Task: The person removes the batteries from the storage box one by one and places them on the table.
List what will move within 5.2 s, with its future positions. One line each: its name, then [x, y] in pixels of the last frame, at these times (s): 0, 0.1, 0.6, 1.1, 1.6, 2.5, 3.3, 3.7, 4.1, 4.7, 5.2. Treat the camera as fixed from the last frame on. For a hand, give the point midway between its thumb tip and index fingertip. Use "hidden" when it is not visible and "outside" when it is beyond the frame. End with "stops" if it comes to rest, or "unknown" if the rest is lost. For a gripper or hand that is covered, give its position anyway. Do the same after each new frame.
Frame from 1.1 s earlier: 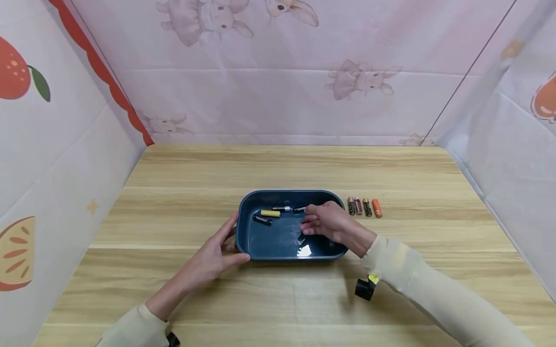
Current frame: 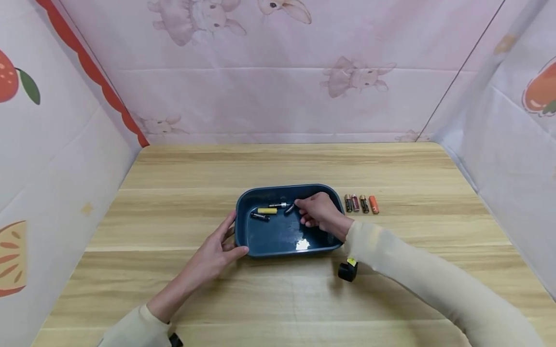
black battery: [291, 207] [290, 208] [282, 214] [287, 219] [291, 223] [372, 165] [388, 202] stops
right hand: [293, 206] [291, 207] [285, 213] [282, 220] [291, 232] [365, 171] [382, 207] [379, 209] [379, 209] [379, 206] [382, 191]

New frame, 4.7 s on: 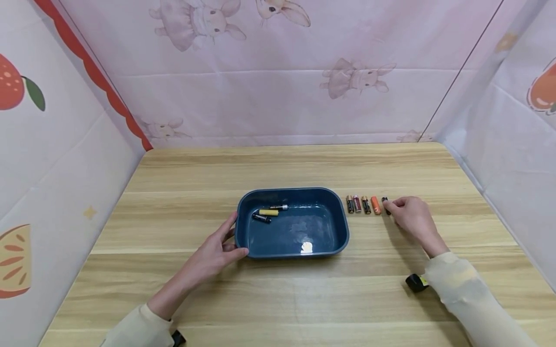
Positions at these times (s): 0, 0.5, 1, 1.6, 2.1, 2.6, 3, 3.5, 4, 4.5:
black battery with silver tip: [279, 207] [279, 207] [279, 207] [279, 207] [280, 211] [278, 217] [282, 220] [290, 221] [303, 193] [380, 150]
right hand: [381, 207] [384, 192] [335, 184] [284, 203] [279, 210] [275, 211] [277, 217] [284, 223] [300, 197] [371, 150]

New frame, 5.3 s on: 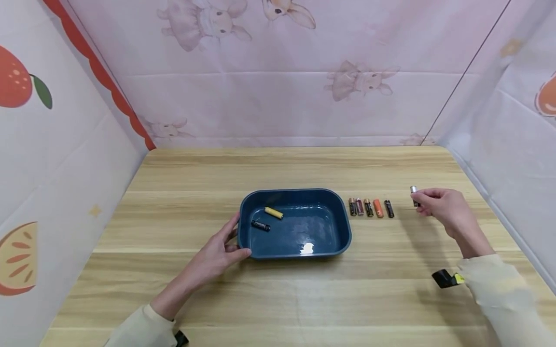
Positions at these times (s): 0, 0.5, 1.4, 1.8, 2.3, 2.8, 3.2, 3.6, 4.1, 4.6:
black battery with silver tip: [415, 197] [404, 209] stops
right hand: [407, 194] [395, 209] [393, 211] [394, 210] [398, 192] [355, 175] [305, 192] [280, 207] [272, 218] [276, 218]

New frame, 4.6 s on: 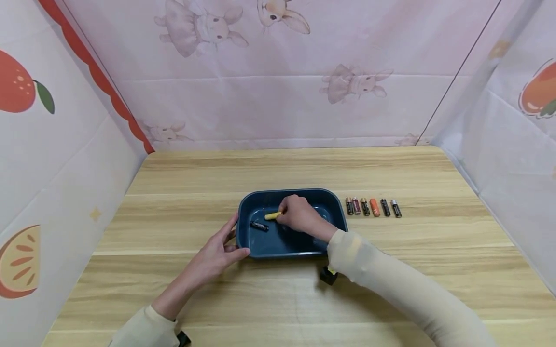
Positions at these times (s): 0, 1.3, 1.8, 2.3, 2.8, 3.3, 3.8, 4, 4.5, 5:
yellow battery: [274, 216] [354, 173] [405, 170] [413, 194] [409, 209] stops
right hand: [274, 218] [347, 169] [398, 170] [405, 196] [403, 211] [402, 211] [403, 208] [404, 205] [378, 185] [304, 202]

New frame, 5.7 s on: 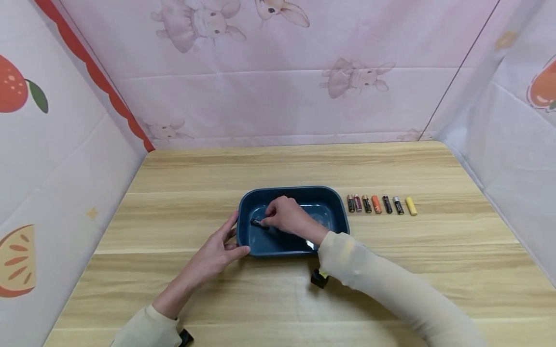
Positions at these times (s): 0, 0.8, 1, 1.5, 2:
black battery: [258, 224] [253, 212] [255, 206] [292, 186] [355, 164]
right hand: [258, 223] [251, 215] [253, 208] [285, 188] [348, 162]

